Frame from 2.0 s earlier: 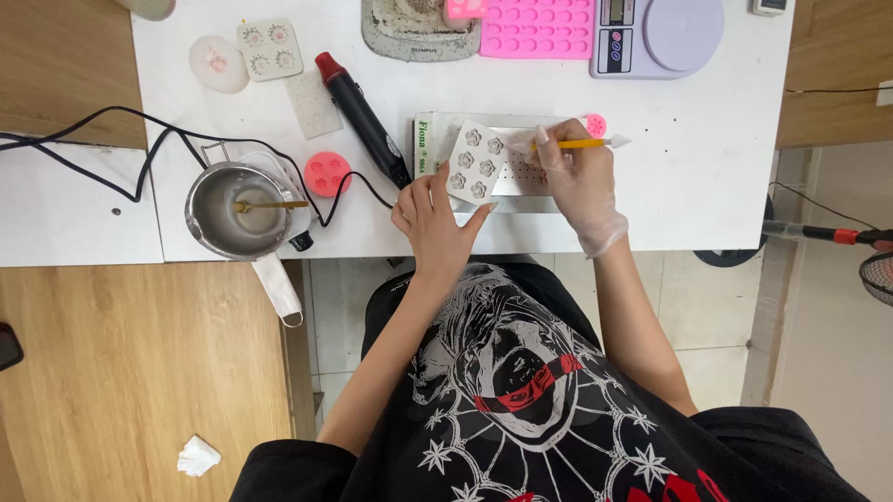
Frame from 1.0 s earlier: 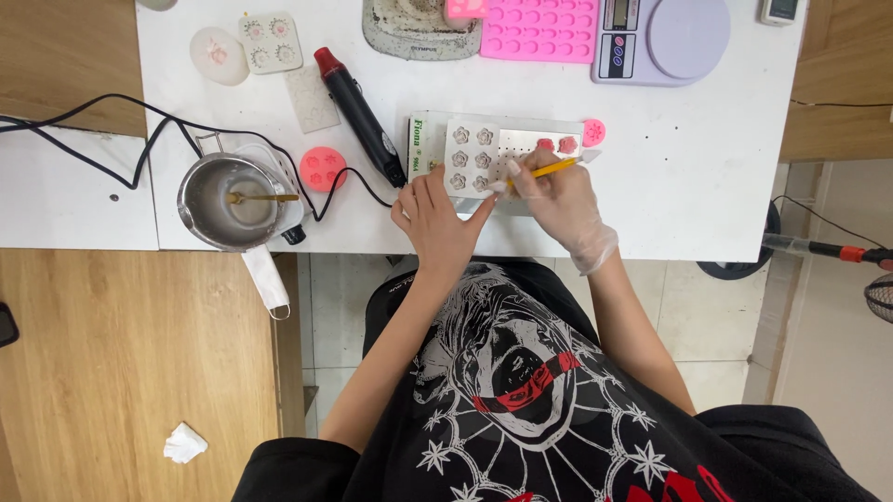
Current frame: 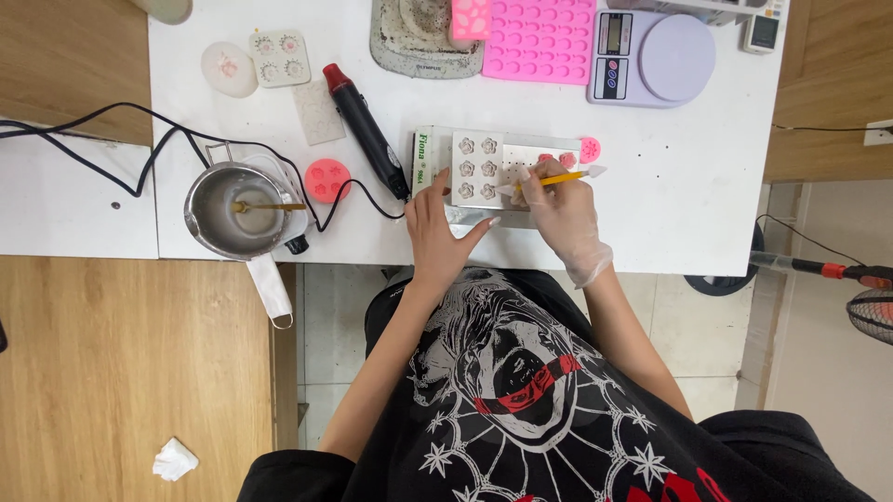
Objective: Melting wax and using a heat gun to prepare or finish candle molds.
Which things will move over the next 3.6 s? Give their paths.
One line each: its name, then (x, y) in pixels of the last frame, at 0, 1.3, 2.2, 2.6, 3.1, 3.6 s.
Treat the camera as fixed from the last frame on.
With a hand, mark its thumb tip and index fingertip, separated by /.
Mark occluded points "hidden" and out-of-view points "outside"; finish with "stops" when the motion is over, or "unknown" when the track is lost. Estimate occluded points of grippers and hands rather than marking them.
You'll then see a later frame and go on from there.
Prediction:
white six-cavity flower mold: (477, 169) (461, 196) stops
yellow sculpting tool: (555, 179) (513, 234) (305, 286) (326, 293) (591, 245) (657, 219)
steel melting pot with white handle: (236, 211) (236, 211) (266, 210) (246, 216) (225, 237) (202, 277)
left hand: (493, 223)/(444, 171) (402, 280)/(405, 283) (283, 281)/(317, 286) (277, 279)/(311, 285) (275, 291)/(310, 300) (216, 318)/(208, 314)
right hand: (525, 175)/(525, 185) (510, 213)/(489, 216) (284, 283)/(270, 266) (300, 285)/(292, 272) (577, 209)/(559, 210) (653, 199)/(642, 187)

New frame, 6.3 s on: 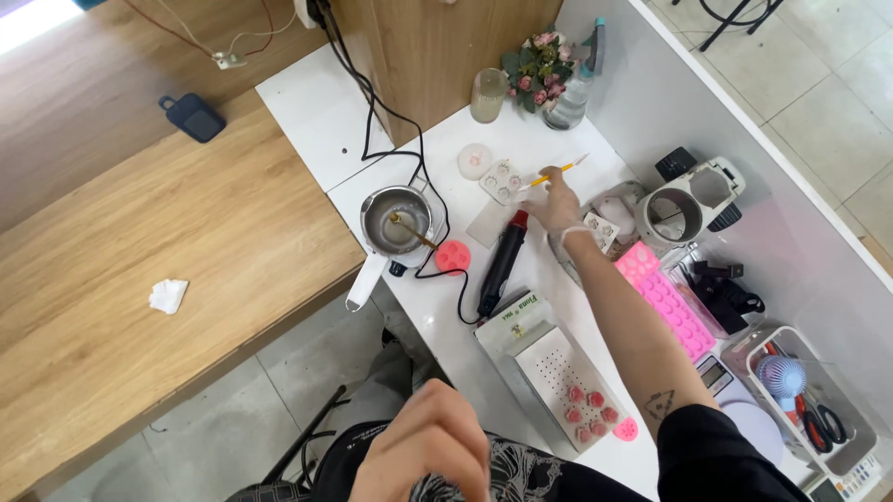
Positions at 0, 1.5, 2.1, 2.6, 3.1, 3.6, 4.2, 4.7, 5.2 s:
white four-cavity flower mold: (502, 181) (583, 340) (523, 336) (522, 336) (550, 339) stops
yellow sculpting tool: (553, 173) (632, 366) (554, 361) (549, 373) (535, 357) (561, 354) stops
left hand: (491, 499)/(466, 490) (488, 399)/(484, 399) (442, 346)/(439, 346) (450, 354)/(448, 352) (481, 425)/(477, 416) (435, 375)/(435, 359) (369, 278)/(373, 275) (359, 273)/(367, 280) (353, 272)/(359, 279)
right hand: (522, 207)/(545, 172) (600, 355)/(612, 351) (525, 354)/(534, 350) (523, 354)/(547, 352) (526, 356)/(536, 358) (508, 341)/(511, 333) (398, 266)/(376, 264) (416, 271)/(391, 269) (411, 273)/(389, 269)

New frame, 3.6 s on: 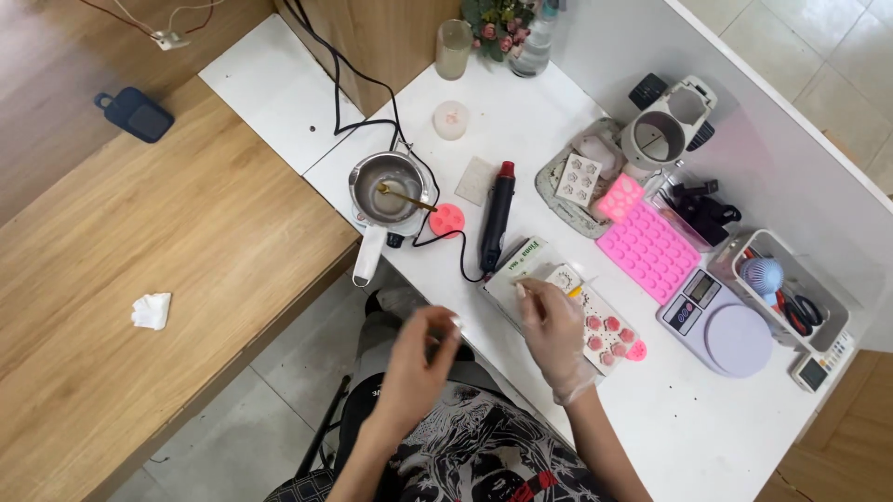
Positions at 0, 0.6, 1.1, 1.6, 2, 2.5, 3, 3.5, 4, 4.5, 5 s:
black heat gun with red nozzle: (497, 216) (497, 216) (497, 216) (497, 216) (497, 216) (497, 216) (497, 216) (497, 216) (497, 216) (490, 213) (513, 170)
gold stirring spoon: (407, 198) (407, 198) (407, 198) (407, 198) (407, 198) (385, 192) (376, 165) (349, 142) (353, 144) (358, 126) (358, 126)
steel melting pot with white handle: (388, 188) (379, 192) (383, 188) (375, 187) (379, 190) (384, 195) (390, 197) (392, 198) (391, 197) (387, 197) (379, 168)
left hand: (456, 332)/(452, 318) (364, 257)/(366, 254) (353, 254)/(362, 259) (347, 253)/(353, 259) (350, 255)/(358, 260) (364, 242)/(377, 253) (369, 241)/(371, 263) (369, 240)/(371, 261) (368, 240)/(373, 260) (368, 238)/(375, 261) (341, 204)/(342, 190)
right hand: (519, 290)/(520, 282) (389, 242)/(366, 243) (407, 245)/(381, 247) (402, 248)/(379, 247) (434, 231)/(431, 237) (404, 202)/(424, 207) (408, 179)/(403, 181) (401, 168)/(398, 176) (418, 179)/(418, 178) (478, 233)/(513, 215) (488, 189)/(514, 176)

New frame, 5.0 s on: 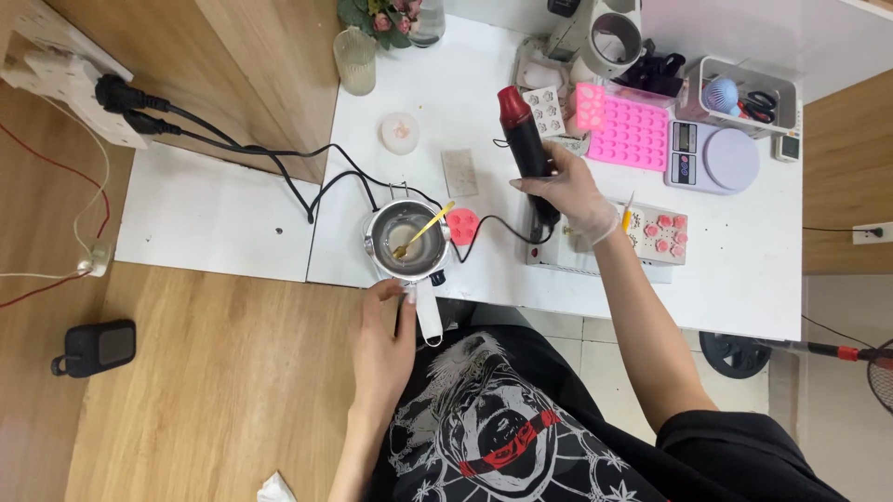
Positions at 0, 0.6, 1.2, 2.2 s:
black heat gun with red nozzle: (529, 153) (553, 127) (528, 114) (485, 226)
steel melting pot with white handle: (409, 238) (409, 238) (375, 240) (372, 242)
left hand: (410, 302)/(392, 285) (445, 299)/(435, 278) (395, 294)/(392, 297) (386, 300)/(402, 301)
right hand: (516, 186)/(524, 155) (560, 118)/(542, 121) (570, 154)/(521, 110) (543, 246)/(481, 217)

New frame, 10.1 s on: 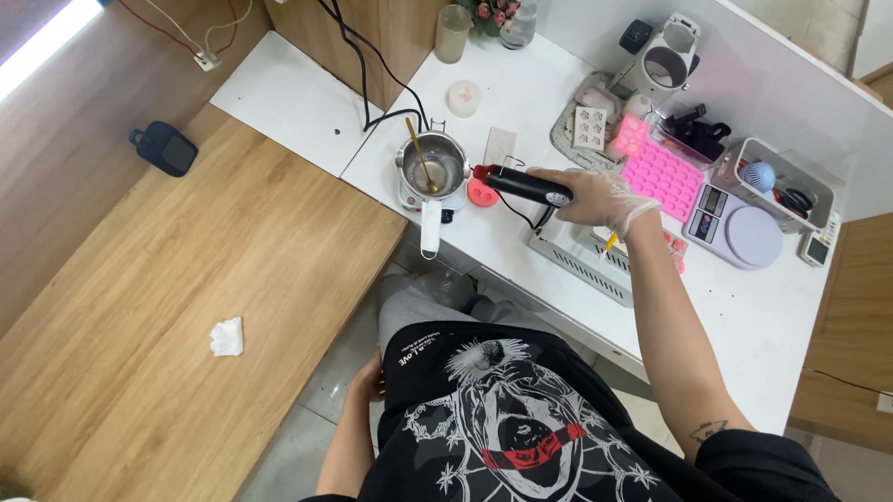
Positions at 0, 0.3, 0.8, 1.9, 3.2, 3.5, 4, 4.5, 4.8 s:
black heat gun with red nozzle: (523, 185) (526, 172) (528, 162) (527, 158) (533, 166) (534, 168) (532, 166) (514, 158) (508, 136)
left hand: (383, 339)/(397, 365) (377, 333)/(389, 352) (366, 343)/(377, 348) (422, 263)/(406, 259) (452, 260)/(448, 253) (444, 267)/(440, 260) (445, 256)/(442, 247) (411, 248)/(409, 243) (411, 249)/(409, 244)
right hand: (564, 216)/(529, 169) (567, 198)/(530, 156) (571, 186)/(531, 147) (569, 182)/(530, 143) (577, 179)/(544, 150) (580, 180)/(543, 152) (578, 185)/(541, 156) (558, 178)/(527, 142) (542, 161)/(521, 122)

